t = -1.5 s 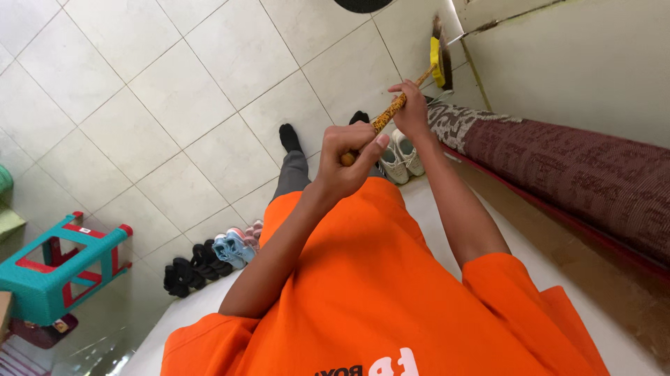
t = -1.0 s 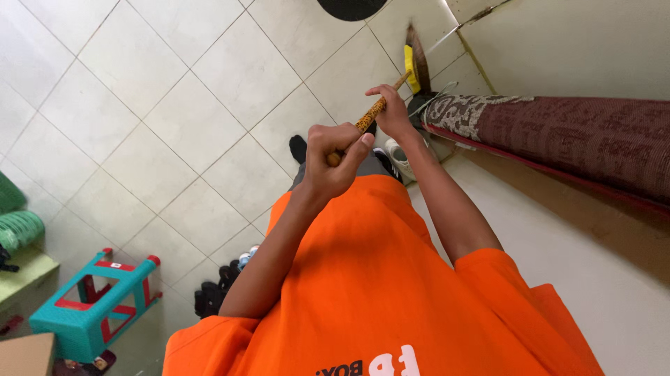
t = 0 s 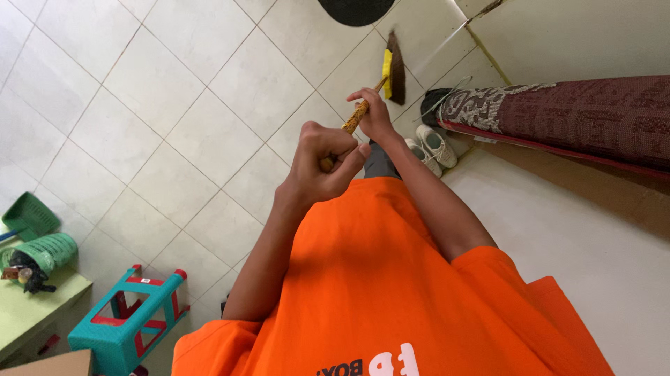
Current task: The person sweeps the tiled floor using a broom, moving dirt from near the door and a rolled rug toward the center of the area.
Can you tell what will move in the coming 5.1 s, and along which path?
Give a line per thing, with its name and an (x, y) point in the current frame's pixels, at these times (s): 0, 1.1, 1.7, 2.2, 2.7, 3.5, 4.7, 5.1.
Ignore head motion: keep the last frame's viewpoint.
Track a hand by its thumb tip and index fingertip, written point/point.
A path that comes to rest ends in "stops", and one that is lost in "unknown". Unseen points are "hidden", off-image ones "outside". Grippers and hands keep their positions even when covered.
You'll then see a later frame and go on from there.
yellow broom with leopard-print handle: (362, 108) (319, 142) (333, 150) (351, 136) (335, 131) (306, 133) (368, 149) (367, 147)
left hand: (362, 147)/(324, 167) (259, 206)/(232, 218) (271, 202)/(265, 206) (316, 161)/(308, 181) (309, 146)/(294, 181) (316, 181)/(303, 210) (332, 181)/(314, 208) (352, 174)/(331, 201)
right hand: (357, 104)/(351, 100) (333, 122)/(334, 122) (352, 133)/(351, 133) (356, 130)/(362, 127) (334, 125)/(338, 121) (310, 122)/(309, 121) (372, 137)/(374, 136) (366, 140)/(367, 137)

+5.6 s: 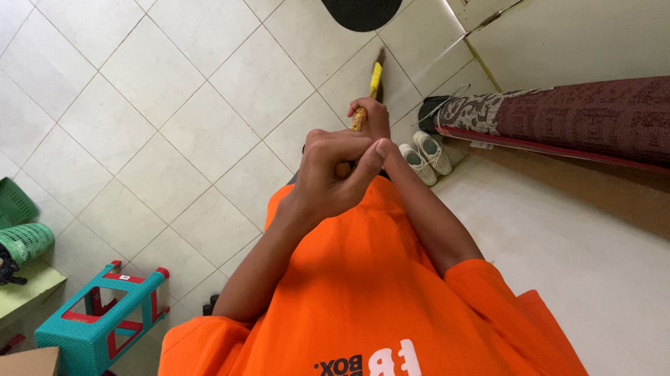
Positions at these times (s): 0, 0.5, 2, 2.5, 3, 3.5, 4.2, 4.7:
yellow broom with leopard-print handle: (360, 115) (353, 116) (343, 70) (288, 18) outside outside outside outside
left hand: (385, 142)/(364, 172) (370, 165)/(332, 200) (335, 40)/(335, 88) outside/(326, 30) outside outside outside outside
right hand: (346, 118)/(353, 113) (348, 111)/(344, 113) (345, 94)/(344, 86) (366, 9)/(363, 37) outside outside/(292, 3) (282, 14)/(302, 31) (361, 18)/(370, 19)

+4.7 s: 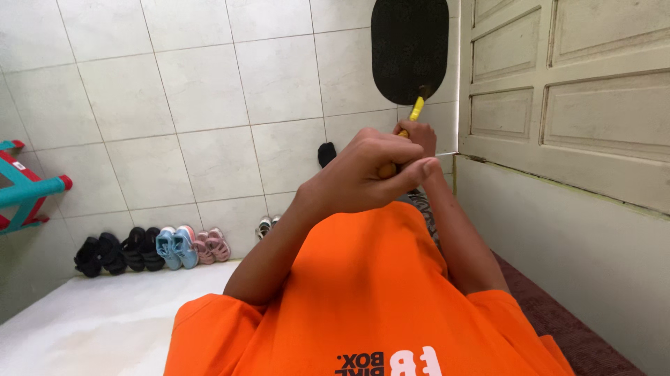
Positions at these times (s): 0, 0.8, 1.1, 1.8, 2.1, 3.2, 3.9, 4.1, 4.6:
yellow broom with leopard-print handle: (404, 134) (480, 143) (470, 141) (445, 140) (433, 144) (377, 132) (330, 158) (326, 161) (335, 162)
left hand: (430, 166)/(400, 179) (526, 149)/(510, 166) (502, 139)/(469, 164) (483, 138)/(460, 174) (474, 147)/(443, 182) (374, 165)/(345, 196) (352, 188)/(318, 216) (357, 197)/(325, 225) (357, 214)/(315, 236)
right hand: (392, 134)/(398, 138) (453, 149)/(459, 147) (442, 146)/(449, 143) (415, 145)/(420, 144) (410, 144)/(412, 146) (357, 146)/(360, 153) (328, 153)/(332, 147) (324, 160)/(326, 146) (340, 149)/(341, 148)

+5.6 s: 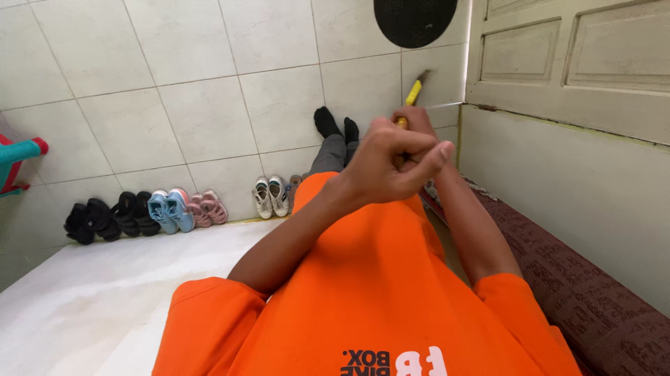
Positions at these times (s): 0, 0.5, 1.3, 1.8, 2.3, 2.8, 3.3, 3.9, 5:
yellow broom with leopard-print handle: (402, 121) (384, 97) (411, 56) (478, 8) (463, 26) (481, 30) (476, 23) outside (298, 8)
left hand: (445, 147)/(404, 171) (426, 135)/(375, 165) (497, 89)/(434, 132) (607, 19)/(529, 73) (649, 23)/(576, 78) outside/(620, 71) outside/(594, 32) outside/(454, 7) outside/(376, 23)
right hand: (396, 124)/(396, 119) (388, 103)/(393, 130) (390, 69)/(396, 97) (502, 16)/(485, 62) (420, 54)/(411, 38) (417, 66)/(414, 49) (416, 54)/(419, 45) (378, 32)/(393, 28) outside/(344, 23)

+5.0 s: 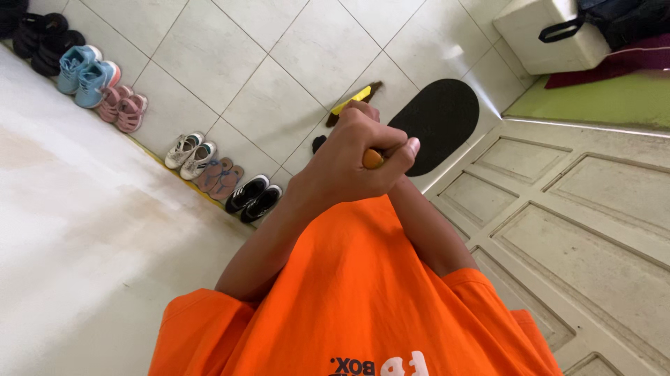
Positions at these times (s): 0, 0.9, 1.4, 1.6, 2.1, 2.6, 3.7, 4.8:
yellow broom with leopard-print handle: (351, 101) (396, 117) (487, 123) (507, 117) (475, 104) (497, 97) (389, 141) (300, 191)
left hand: (410, 150)/(380, 170) (533, 193)/(488, 200) (593, 183)/(558, 185) (644, 166)/(596, 164) (573, 109)/(561, 74) (454, 118)/(437, 91) (374, 150)/(370, 143) (310, 171)/(303, 173)
right hand: (380, 120)/(366, 130) (359, 110)/(367, 98) (561, 171)/(515, 163) (600, 152)/(565, 146) (478, 115)/(474, 101) (489, 107)/(490, 87) (511, 172)/(513, 144) (359, 184)/(374, 205)

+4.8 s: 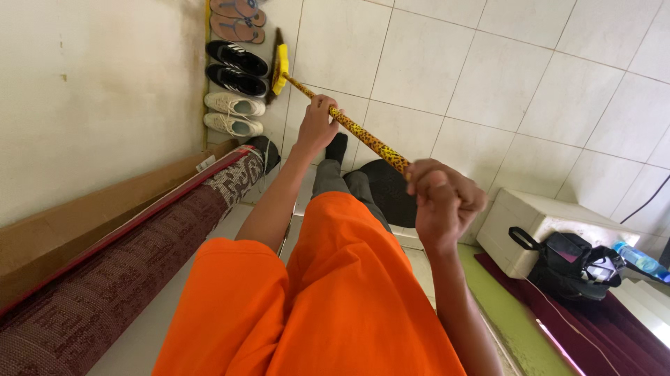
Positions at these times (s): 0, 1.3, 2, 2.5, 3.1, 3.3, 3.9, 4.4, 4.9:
yellow broom with leopard-print handle: (340, 117) (389, 126) (426, 139) (415, 133) (354, 87) (347, 75) (352, 72) (378, 70) (415, 80)
left hand: (341, 114)/(335, 108) (382, 124)/(386, 117) (416, 128)/(414, 124) (395, 120)/(397, 117) (336, 82)/(341, 71) (331, 71)/(335, 57) (348, 66)/(343, 43) (363, 65)/(359, 55) (389, 84)/(391, 71)
right hand: (440, 175)/(422, 201) (462, 188)/(440, 208) (467, 205)/(475, 242) (498, 228)/(491, 263) (448, 150)/(434, 178) (435, 134)/(430, 163) (410, 97)/(394, 119) (448, 90)/(438, 116) (490, 87)/(492, 126)

